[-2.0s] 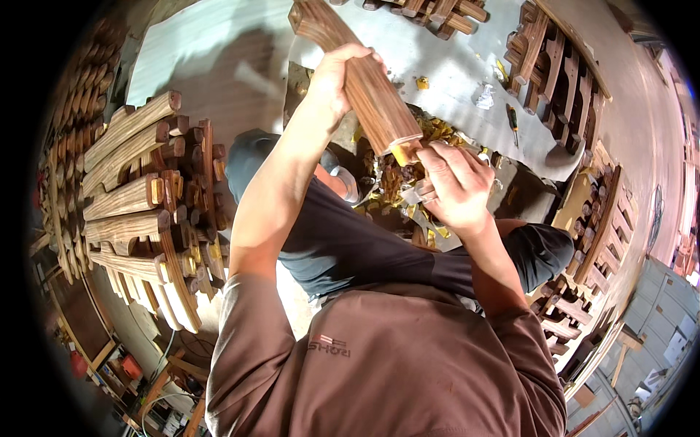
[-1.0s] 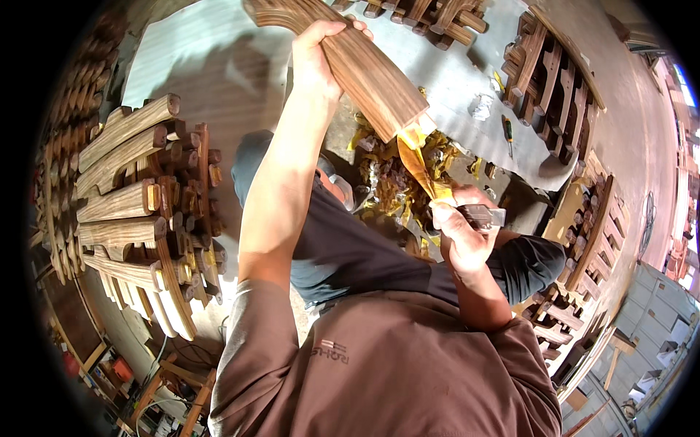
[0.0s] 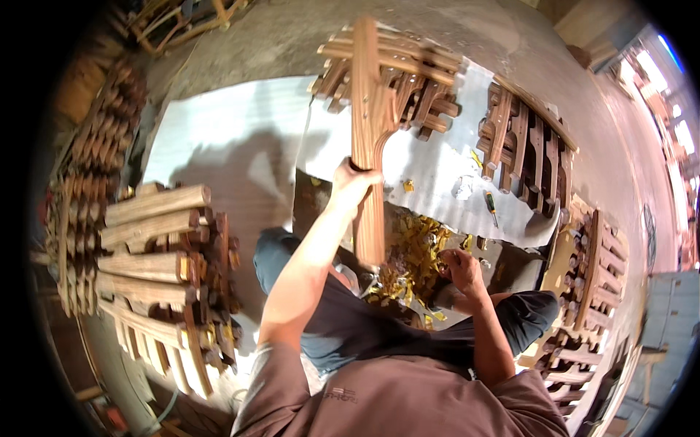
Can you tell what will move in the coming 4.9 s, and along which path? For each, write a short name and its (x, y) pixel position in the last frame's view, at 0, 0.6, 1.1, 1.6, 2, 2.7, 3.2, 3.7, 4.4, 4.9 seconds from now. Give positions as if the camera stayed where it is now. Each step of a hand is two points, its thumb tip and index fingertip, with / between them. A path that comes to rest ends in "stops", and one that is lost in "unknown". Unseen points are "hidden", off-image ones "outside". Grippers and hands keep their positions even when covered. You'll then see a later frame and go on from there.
shaped wooden furniture piece: (369, 126) (382, 142) (419, 158) (525, 160) (526, 154) (529, 147) (530, 128) (533, 122) stops
shaped wooden furniture piece: (140, 322) hidden hidden hidden hidden hidden hidden hidden (124, 327) (131, 355)
left hand: (381, 173)/(371, 160) (401, 187)/(394, 165) (435, 195)/(437, 179) (395, 243)/(406, 221) (386, 240)/(394, 216) (385, 244)/(392, 220) (380, 251)/(381, 226) (379, 246)/(384, 219) (161, 305)/(145, 323) (134, 350)/(133, 329)
right hand: (448, 255)/(447, 254) (419, 241)/(445, 214) (474, 205)/(485, 187) (546, 205)/(554, 193) (550, 195)/(557, 184) (529, 156)/(537, 144) (539, 136)/(538, 128) (515, 140)/(513, 136) (443, 220)/(443, 217) (446, 226)/(448, 229)

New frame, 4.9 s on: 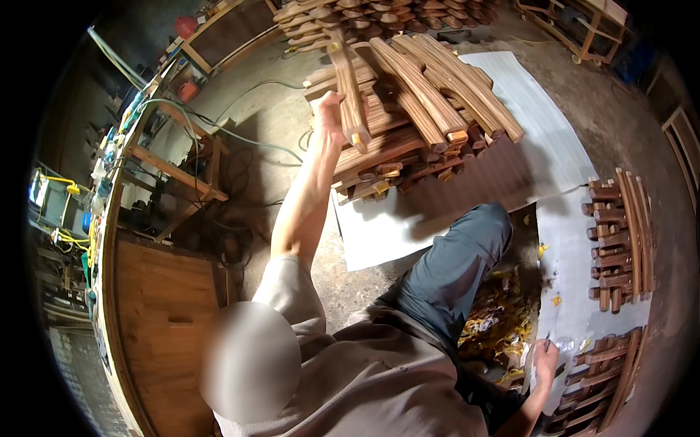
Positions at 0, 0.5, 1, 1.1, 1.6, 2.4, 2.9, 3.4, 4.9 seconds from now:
shaped wooden furniture piece: (347, 90) (561, 156) (584, 235) (580, 237) (562, 249) (561, 249) (558, 247) (578, 219) (573, 230)
small metal utility knife: (547, 344) (550, 334) (555, 340) (549, 343) (550, 339) (548, 341) (553, 340) (560, 351) (552, 330)
strip of yellow tape: (358, 140) (543, 270) (543, 311) (542, 313) (552, 311) (543, 318) (560, 319) (573, 324) (543, 305)
left hand: (339, 92)/(356, 87) (563, 170)/(579, 164) (590, 248)/(591, 251) (588, 253)/(584, 258) (578, 253)/(570, 262) (577, 258)/(569, 261) (579, 253)/(572, 259) (591, 231)/(586, 233) (582, 244)/(585, 212)
right hand: (539, 340)/(536, 343) (537, 310)/(556, 305) (542, 320)/(552, 318) (540, 320)/(553, 320) (557, 316)/(570, 317) (551, 328)/(562, 324) (564, 327)/(568, 329) (564, 327)/(566, 331) (548, 336)/(551, 340)

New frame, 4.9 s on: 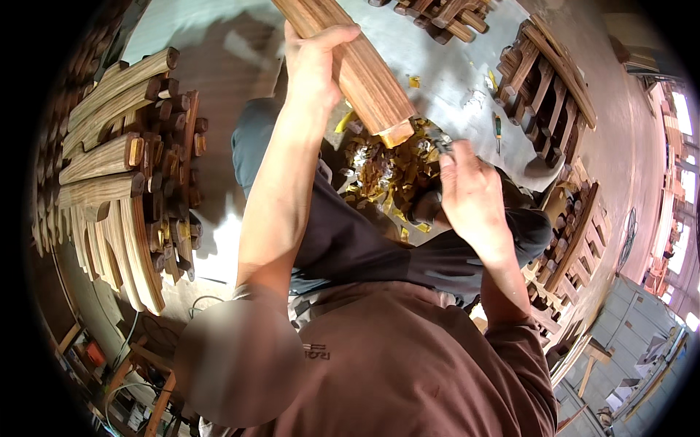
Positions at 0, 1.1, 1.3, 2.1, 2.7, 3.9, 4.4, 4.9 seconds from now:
shaped wooden furniture piece: (328, 33) (318, 36) (330, 37) (313, 30) (317, 26) (340, 14) (392, 14) (397, 24)
small metal utility knife: (442, 144) (465, 174) (439, 163) (486, 136) (403, 184) (509, 129) (436, 44) (452, 46)
strip of yellow tape: (397, 134) (393, 120) (398, 138) (403, 126) (408, 125) hidden hidden hidden
left hand: (357, 30)/(322, 0) (332, 22)/(311, 10) (350, 35)/(342, 26) (340, 32)/(336, 28) (338, 24)/(352, 19) (375, 45)/(368, 17) (413, 90)/(405, 39) (412, 90)/(399, 43)
right hand: (446, 156)/(453, 155) (433, 167)/(438, 155) (431, 145)/(423, 133) (457, 120)/(452, 118) (412, 134)/(407, 131) (479, 117)/(482, 106) (430, 37)/(433, 12) (435, 42)/(437, 27)

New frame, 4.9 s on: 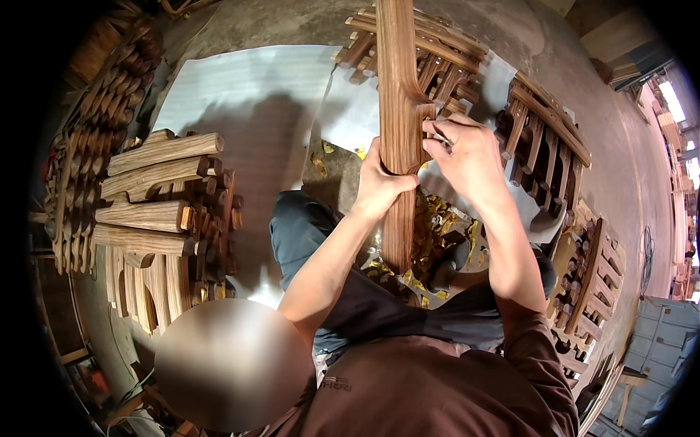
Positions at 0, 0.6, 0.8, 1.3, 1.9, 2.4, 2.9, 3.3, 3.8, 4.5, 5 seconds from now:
shaped wooden furniture piece: (401, 120) (381, 132) (397, 123) (391, 128) (422, 133) (436, 162) (417, 128) (404, 63) (416, 57) stops
shaped wooden furniture piece: (142, 240) (142, 240) (142, 240) (142, 240) (142, 240) (142, 240) (142, 240) hidden hidden (121, 247) (124, 251)
small metal utility knife: (443, 140) (520, 185) (475, 215) (474, 213) (468, 205) (504, 176) (478, 150) hidden hidden (454, 201) (447, 209)
left hand: (417, 178)/(404, 138) (400, 166)/(390, 139) (408, 168)/(401, 140) (373, 135)/(414, 135) (431, 174)/(434, 154) (392, 178)/(392, 160) (399, 143)/(406, 125) (383, 198)/(394, 173) (396, 189)/(400, 176) (157, 217)/(128, 235) (171, 249)/(134, 264)
right hand: (430, 139)/(430, 126) (486, 177)/(491, 181) (464, 217)/(473, 216) (459, 212)/(453, 215) (466, 205)/(464, 195) (505, 184)/(503, 156) (478, 156)/(484, 137) (451, 96)/(457, 81) (454, 86)/(459, 81) (446, 211)/(448, 213) (440, 220)/(441, 218)

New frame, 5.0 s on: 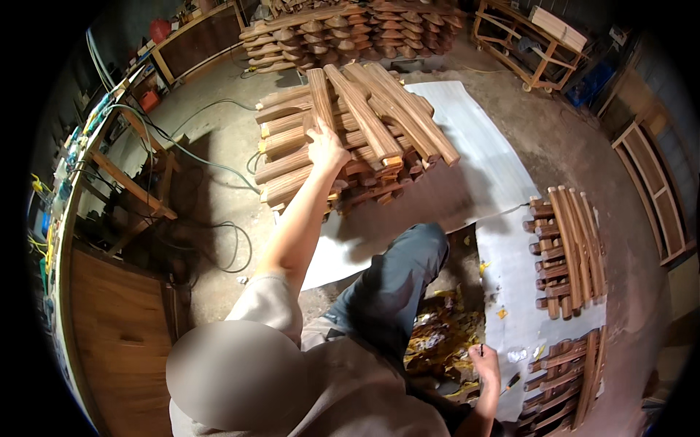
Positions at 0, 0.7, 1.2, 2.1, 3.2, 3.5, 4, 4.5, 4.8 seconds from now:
shaped wooden furniture piece: (322, 107) (411, 157) (512, 274) (497, 275) (496, 255) (506, 245) (520, 270) (495, 282) (480, 277)
small metal utility knife: (481, 350) (499, 340) (512, 324) (517, 345) (496, 349) (480, 353) (515, 374) (541, 349) (523, 345)
strip of yellow tape: hidden hidden hidden hidden hidden hidden (539, 277) (510, 330) (491, 332)
left hand: (345, 153)/(316, 121) (399, 160)/(424, 158) (511, 278)/(518, 274) (503, 272)/(506, 275) (518, 221)/(519, 237) (511, 220)/(518, 235) (511, 288)/(527, 260) (491, 295)/(517, 282) (479, 287)/(502, 283)
right hand: (471, 350)/(471, 350) (489, 335)/(491, 332) (504, 311)/(515, 302) (505, 326)/(516, 322) (499, 333)/(488, 327) (464, 340)/(476, 332) (507, 362)/(501, 366) (529, 332)/(525, 332) (509, 333)/(508, 334)

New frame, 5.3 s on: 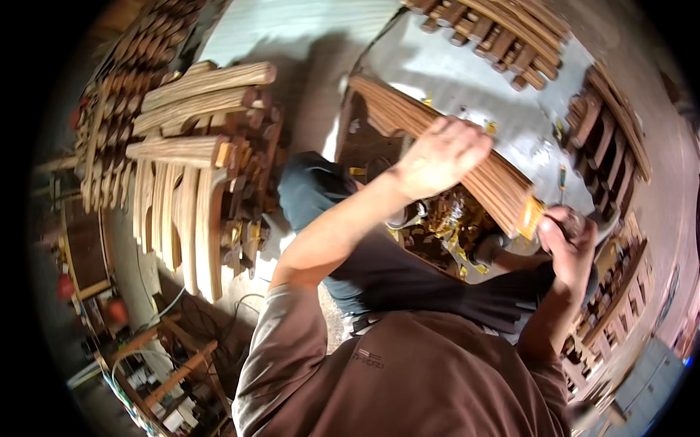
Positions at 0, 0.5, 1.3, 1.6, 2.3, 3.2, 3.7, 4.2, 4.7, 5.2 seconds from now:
shaped wooden furniture piece: (437, 142) (437, 142) (410, 145) (415, 148) (415, 149) (412, 154) (408, 150) (397, 152) (399, 151) (401, 144)
small metal utility knife: (569, 224) (551, 215) (521, 201) (518, 194) (538, 203) (512, 192) (520, 199) (503, 186) (517, 200) (514, 201)
strip of yellow tape: (530, 217) (540, 248) (483, 169) (492, 175) (499, 191) (495, 207) (487, 196) (480, 208) (487, 194) (486, 193)
left hand: (466, 158)/(486, 141) (490, 168)/(509, 160) (451, 171)/(460, 137) (456, 173)/(472, 144) (459, 182)/(486, 155) (453, 200)/(484, 166) (443, 192)/(475, 162) (438, 201)/(470, 170) (438, 202)/(472, 168) (443, 184)/(472, 152)
right hand: (544, 215)/(540, 218) (552, 244)/(552, 249) (498, 187)/(511, 178) (502, 186)/(511, 185) (519, 197)/(514, 195) (523, 215)/(520, 203) (523, 218)/(521, 196) (496, 209)/(493, 201) (503, 178)/(501, 179) (494, 208)/(497, 212)

